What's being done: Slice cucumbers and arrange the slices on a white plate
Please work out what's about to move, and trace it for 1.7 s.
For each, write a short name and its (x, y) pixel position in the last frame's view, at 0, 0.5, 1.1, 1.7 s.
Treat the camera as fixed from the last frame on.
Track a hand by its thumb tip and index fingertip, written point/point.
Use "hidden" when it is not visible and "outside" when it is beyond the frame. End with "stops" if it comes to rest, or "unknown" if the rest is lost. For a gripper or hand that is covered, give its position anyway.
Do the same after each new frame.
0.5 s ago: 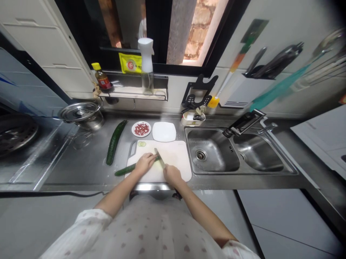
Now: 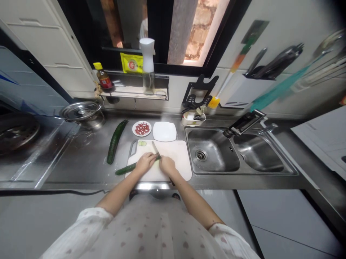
right hand: (162, 160)/(162, 160) (166, 166)/(165, 167) (162, 162)/(162, 161) (163, 163)/(162, 162)

